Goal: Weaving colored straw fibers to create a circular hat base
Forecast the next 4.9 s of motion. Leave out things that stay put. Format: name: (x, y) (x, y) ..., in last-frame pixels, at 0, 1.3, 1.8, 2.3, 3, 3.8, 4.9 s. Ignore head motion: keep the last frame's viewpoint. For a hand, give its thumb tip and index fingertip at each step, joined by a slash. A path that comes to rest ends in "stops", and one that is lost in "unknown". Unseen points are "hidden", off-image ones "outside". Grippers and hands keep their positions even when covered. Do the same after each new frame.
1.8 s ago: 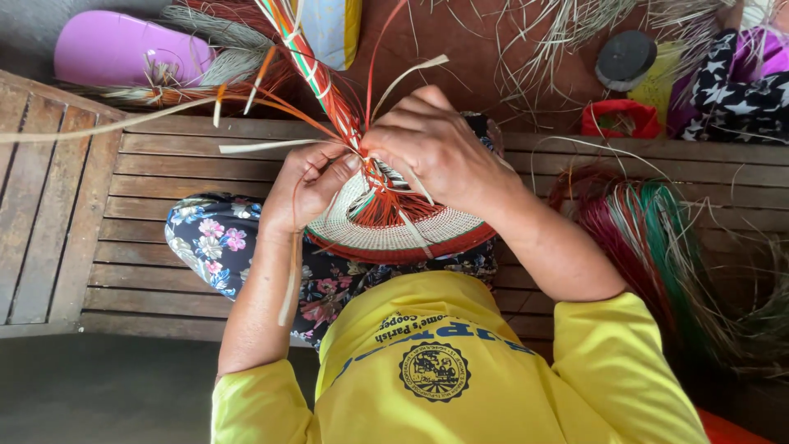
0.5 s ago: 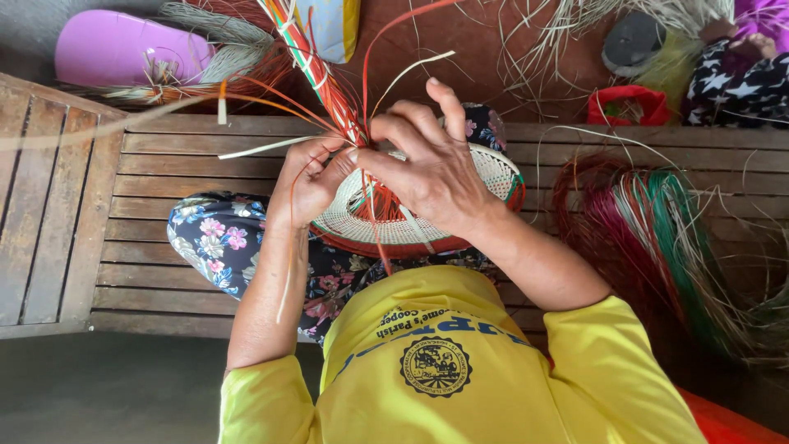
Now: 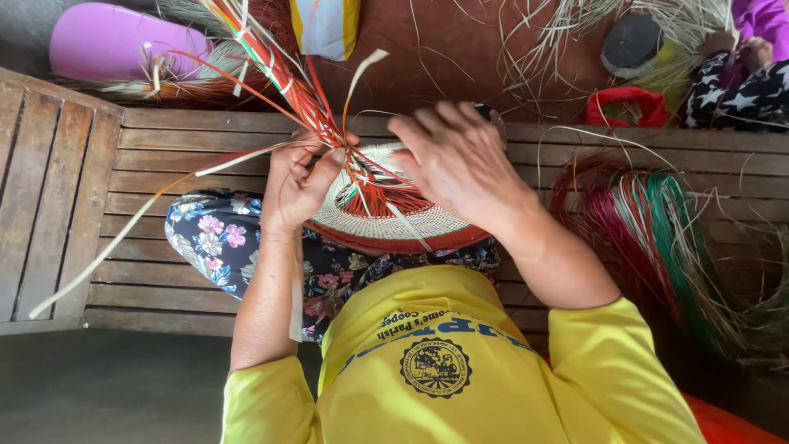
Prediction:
round woven straw piece with bundled fiber stem: (382, 197) (402, 205) (410, 206) (412, 207) (413, 206) (393, 172) (424, 205)
left hand: (345, 154)/(353, 143) (362, 161)/(378, 153) (368, 159)/(383, 144) (364, 153)/(377, 143) (371, 157)/(386, 151) (385, 155)/(398, 141) (387, 144)/(400, 134)
right hand: (398, 151)/(393, 131) (395, 161)/(387, 163) (404, 141)/(405, 145) (400, 149)/(391, 149) (381, 116)/(378, 113) (392, 224)/(379, 195) (384, 156)/(405, 136)

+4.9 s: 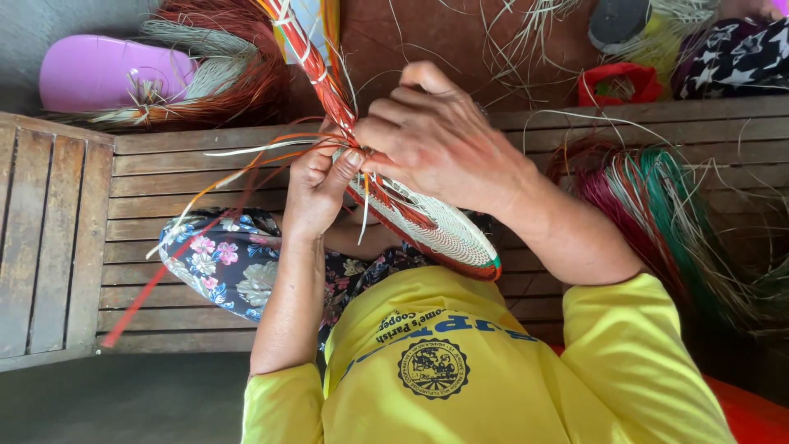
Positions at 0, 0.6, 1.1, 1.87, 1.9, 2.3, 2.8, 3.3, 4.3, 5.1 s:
round woven straw piece with bundled fiber stem: (401, 207) (395, 201) (395, 198) (400, 203) (400, 202) (355, 177) (381, 191) (386, 195) (378, 183) (362, 190)
left hand: (359, 149)/(372, 137) (354, 139)/(365, 125) (352, 145)/(361, 135) (346, 148)/(326, 168) (344, 148)/(323, 168) (305, 129)/(315, 99) (344, 135)/(355, 114) (357, 138)/(366, 131) (367, 125)/(370, 106) (344, 151)/(352, 133)
right hand: (354, 163)/(373, 141) (372, 145)/(364, 147) (361, 130)/(365, 132) (310, 137)/(342, 142) (306, 136)/(339, 143) (340, 255)/(337, 229) (378, 126)/(381, 113) (377, 71)/(371, 79) (374, 106)/(373, 108) (355, 234)/(332, 218)

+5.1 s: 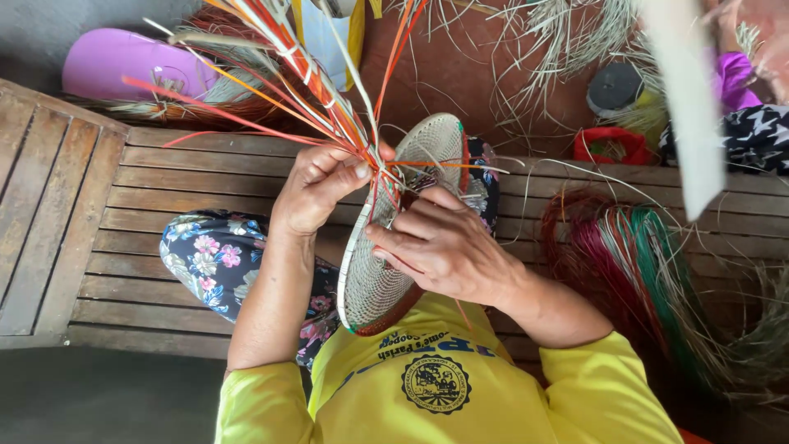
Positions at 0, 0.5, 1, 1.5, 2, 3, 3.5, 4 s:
round woven straw piece with bundled fiber stem: (386, 207) (392, 226) (397, 224) (399, 227) (400, 227) (401, 225) (402, 220) (405, 214)
left hand: (372, 170)/(381, 155) (387, 168)/(398, 152) (389, 167)/(407, 152) (397, 168)/(413, 150) (406, 162)/(409, 160) (406, 161)/(409, 152) (411, 157)/(411, 161) (403, 155)/(411, 153)
right hand: (376, 248)/(358, 229) (417, 195)/(393, 187) (429, 180)/(420, 179) (405, 184)/(401, 181) (397, 189)/(405, 172) (405, 166)/(394, 165) (404, 150)/(396, 149) (377, 123)/(382, 130)

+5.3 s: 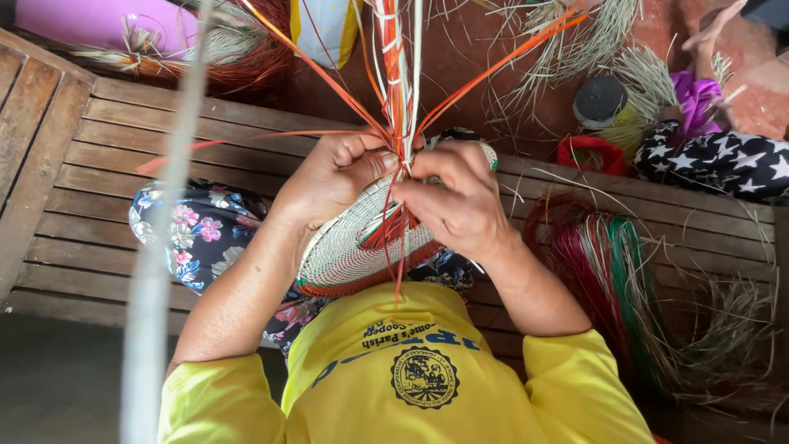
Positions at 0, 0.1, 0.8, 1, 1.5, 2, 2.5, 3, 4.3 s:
round woven straw piece with bundled fiber stem: (387, 220) (388, 219) (393, 218) (396, 218) (398, 220) (402, 217) (410, 210) (390, 221) (396, 211)
left hand: (411, 154)/(414, 157) (410, 158)/(414, 159) (414, 154)/(417, 157) (411, 155)/(415, 160) (410, 161)/(419, 155) (412, 156)/(426, 154) (407, 154)/(405, 167) (393, 148)/(394, 168) (371, 177)/(385, 162)
right hand: (410, 190)/(388, 190) (406, 209)/(395, 209) (418, 188)/(418, 162) (412, 186)/(412, 162) (416, 179)/(408, 169) (405, 140)/(400, 144) (423, 143)/(419, 119) (394, 155)/(389, 160) (414, 163)/(419, 158)

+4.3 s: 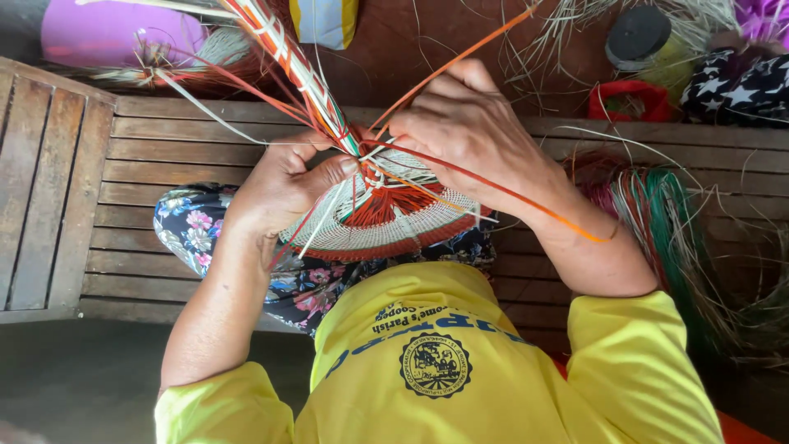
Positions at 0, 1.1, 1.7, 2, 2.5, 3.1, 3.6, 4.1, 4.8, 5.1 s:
round woven straw piece with bundled fiber stem: (385, 195) (385, 189) (376, 192) (379, 195) (385, 191) (384, 191) (382, 189) (395, 186) (385, 171) (398, 189)
left hand: (357, 162)/(372, 144) (358, 152)/(363, 139) (359, 149)/(365, 141) (358, 148)/(366, 135) (358, 136)/(358, 139) (357, 133)/(352, 158) (367, 135)/(366, 141) (363, 142)/(347, 163) (342, 130)/(371, 115) (375, 147)/(393, 132)
right hand: (389, 143)/(398, 137) (442, 63)/(449, 76) (384, 181)/(370, 137) (366, 153)/(356, 143) (353, 144)/(383, 134) (354, 141)/(357, 131) (410, 162)/(375, 165) (350, 116)/(348, 110) (374, 229)/(375, 201) (400, 147)/(395, 133)

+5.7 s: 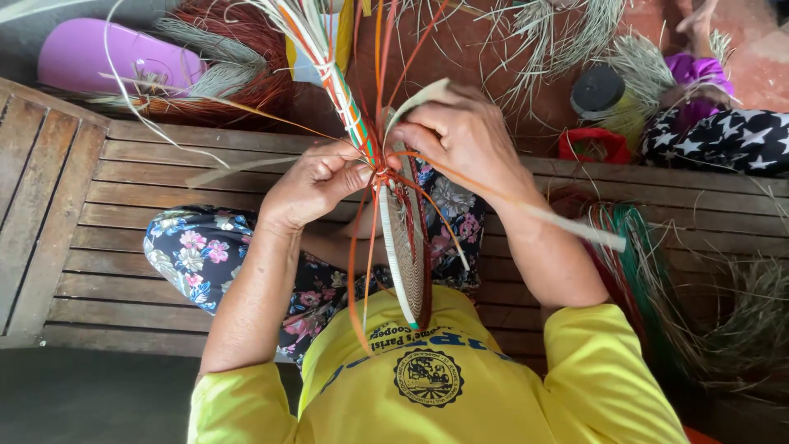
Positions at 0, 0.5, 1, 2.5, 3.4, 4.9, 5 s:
round woven straw piece with bundled fiber stem: (399, 216) (408, 229) (412, 181) (420, 218) (420, 209) (410, 217) (395, 219)
left hand: (376, 174)/(395, 161) (393, 159)/(387, 181) (408, 173)/(427, 157) (409, 164)/(424, 154) (403, 168)/(412, 152) (376, 157)/(383, 144) (356, 154)/(364, 146)
right hand: (397, 132)/(405, 128) (391, 175)/(387, 175) (400, 253)/(387, 264) (413, 178)/(403, 167) (418, 144)/(404, 144) (406, 163)/(378, 135) (384, 161)/(358, 114)

